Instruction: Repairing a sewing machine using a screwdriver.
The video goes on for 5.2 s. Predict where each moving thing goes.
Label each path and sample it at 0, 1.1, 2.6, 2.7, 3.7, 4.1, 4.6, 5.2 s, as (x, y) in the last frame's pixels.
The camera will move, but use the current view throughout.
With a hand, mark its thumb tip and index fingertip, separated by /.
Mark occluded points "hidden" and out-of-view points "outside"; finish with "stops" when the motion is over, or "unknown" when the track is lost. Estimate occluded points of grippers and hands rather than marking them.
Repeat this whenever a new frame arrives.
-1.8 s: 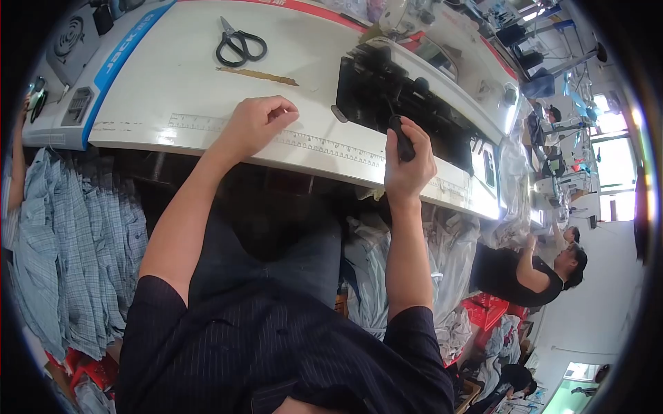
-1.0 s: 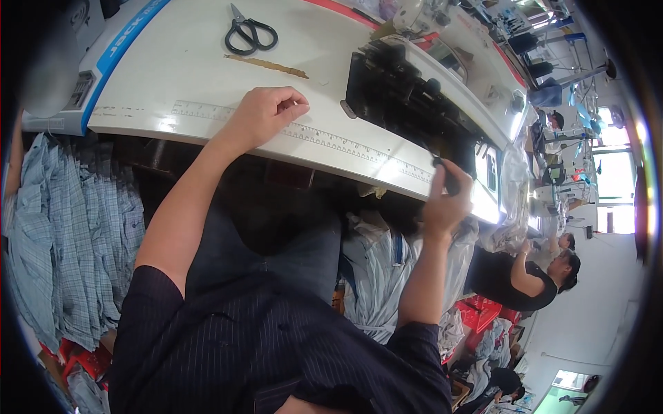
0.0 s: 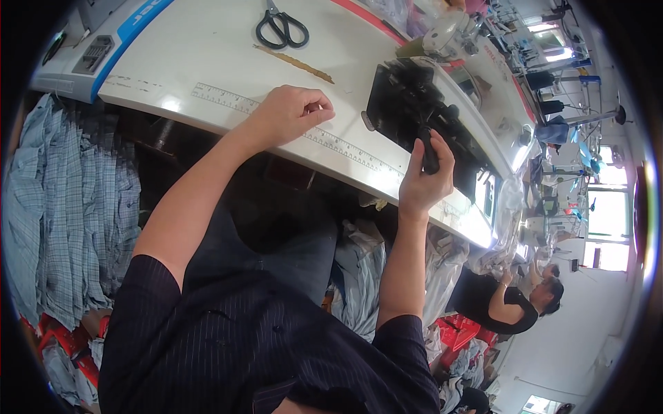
long black-handled screwdriver: (425, 131) (447, 177) (458, 185) (459, 184) (426, 158) (433, 160) (423, 157) (404, 147)
right hand: (416, 139)/(432, 140) (447, 175)/(455, 177) (457, 184)/(465, 185) (459, 179)/(467, 181) (414, 175)/(433, 172) (422, 177)/(439, 176) (413, 171)/(430, 170) (396, 168)/(414, 165)

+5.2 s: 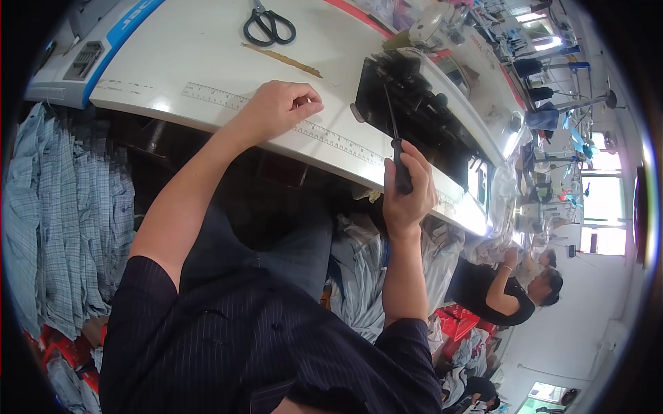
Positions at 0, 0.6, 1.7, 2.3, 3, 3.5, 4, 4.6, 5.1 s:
long black-handled screwdriver: (396, 138) (419, 190) (422, 205) (411, 203) (419, 200) (421, 193) (425, 202) (458, 219) (499, 236)
left hand: (319, 108)/(313, 105) (318, 109)/(313, 105) (311, 106)/(303, 104) (304, 99)/(298, 99) (299, 115)/(297, 112) (310, 123)/(302, 121) (311, 124)/(304, 120) (375, 33)/(365, 30) (425, 28)/(408, 26)
right hand: (388, 158)/(406, 154) (408, 207)/(424, 206) (412, 223)/(424, 223) (400, 225)/(403, 214) (418, 219)/(417, 206) (421, 204)/(417, 198) (428, 216)/(422, 209) (452, 242)/(448, 237) (489, 241)/(486, 241)

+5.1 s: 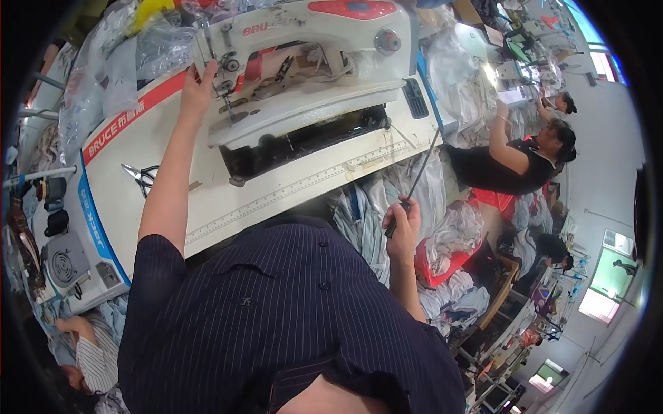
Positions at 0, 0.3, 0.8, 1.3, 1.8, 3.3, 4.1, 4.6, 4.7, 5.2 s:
long black-handled screwdriver: (413, 187) (431, 158) (434, 42) (422, 37) (426, 58) (415, 193) (477, 128) (494, 110) (495, 91) (478, 116)
white and red sewing machine head: (309, 64) (309, 64) (309, 64) (301, 61) (312, 71) (328, 106) stops
left hand: (213, 62)/(209, 60) (190, 58)/(206, 67) (189, 50)/(197, 56) (195, 48)/(210, 53) (198, 75)/(205, 68) (246, 150)/(219, 112) (213, 131)/(199, 108) (199, 120)/(204, 105) (198, 120)/(206, 105) (205, 120)/(211, 106)
right hand: (396, 204)/(400, 197) (416, 169)/(417, 165) (417, 53)/(421, 52) (406, 37)/(406, 38) (413, 62)/(411, 57) (402, 207)/(405, 197) (487, 158)/(489, 142) (511, 124)/(506, 116) (508, 92)/(505, 91) (491, 129)/(490, 125)

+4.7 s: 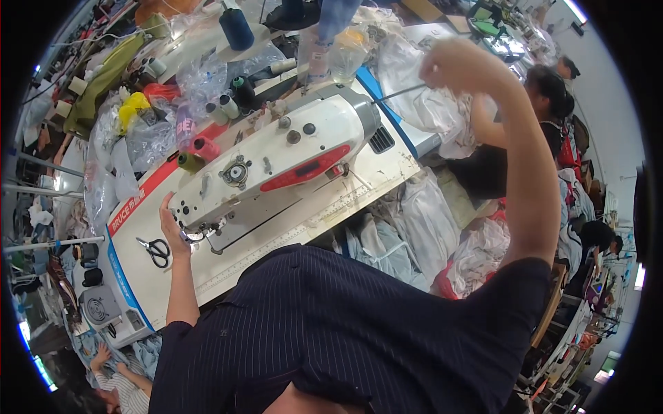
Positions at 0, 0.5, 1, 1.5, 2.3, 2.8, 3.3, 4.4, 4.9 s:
long black-handled screwdriver: (416, 88) (418, 128) (415, 116) (421, 154) (418, 166) (416, 172) (372, 44) (417, 78) (363, 40)
left hand: (163, 209)/(172, 194) (166, 209)/(175, 195) (167, 213)/(172, 198) (167, 207)/(173, 195) (163, 204)/(173, 193) (164, 209)/(172, 194) (163, 202)/(175, 188) (174, 198)/(180, 191) (178, 192)/(184, 186)
right hand: (431, 81)/(432, 82) (438, 137)/(438, 132) (435, 111)/(435, 108) (447, 153)/(447, 156) unknown

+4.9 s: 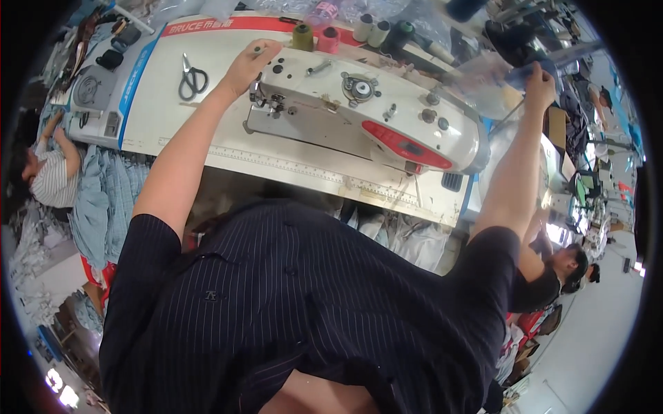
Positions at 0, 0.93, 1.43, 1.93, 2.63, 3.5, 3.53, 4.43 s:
long black-handled screwdriver: (518, 105) (516, 191) (517, 109) (460, 214) (533, 173) (458, 216) (455, 215) (531, 138)
left hand: (275, 49)/(280, 50) (260, 51)/(267, 52) (283, 48)/(285, 47) (265, 44)/(274, 48) (273, 51)/(276, 52) (268, 54)/(277, 50) (267, 55)/(276, 50) (263, 44)/(273, 58)
right hand: (535, 61)/(536, 71) (552, 214)/(537, 206) (533, 59)/(540, 74) (455, 249)/(454, 241) (565, 168)/(567, 179) (462, 248)/(452, 246) (448, 244)/(440, 243) (566, 121)/(566, 132)

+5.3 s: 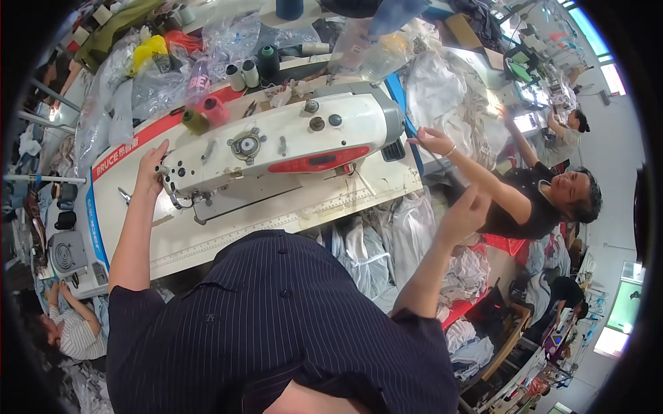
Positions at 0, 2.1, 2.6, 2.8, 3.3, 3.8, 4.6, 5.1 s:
long black-handled screwdriver: (443, 171) (435, 178) (404, 187) (455, 165) (384, 52) (429, 181) (409, 54) (426, 175)
right hand: (475, 183)/(468, 193) (442, 202)/(450, 202) (421, 212)/(418, 210) (466, 177)/(465, 181) outside/(378, 1) (460, 208)/(452, 211) outside/(418, 5) (459, 209)/(451, 207)

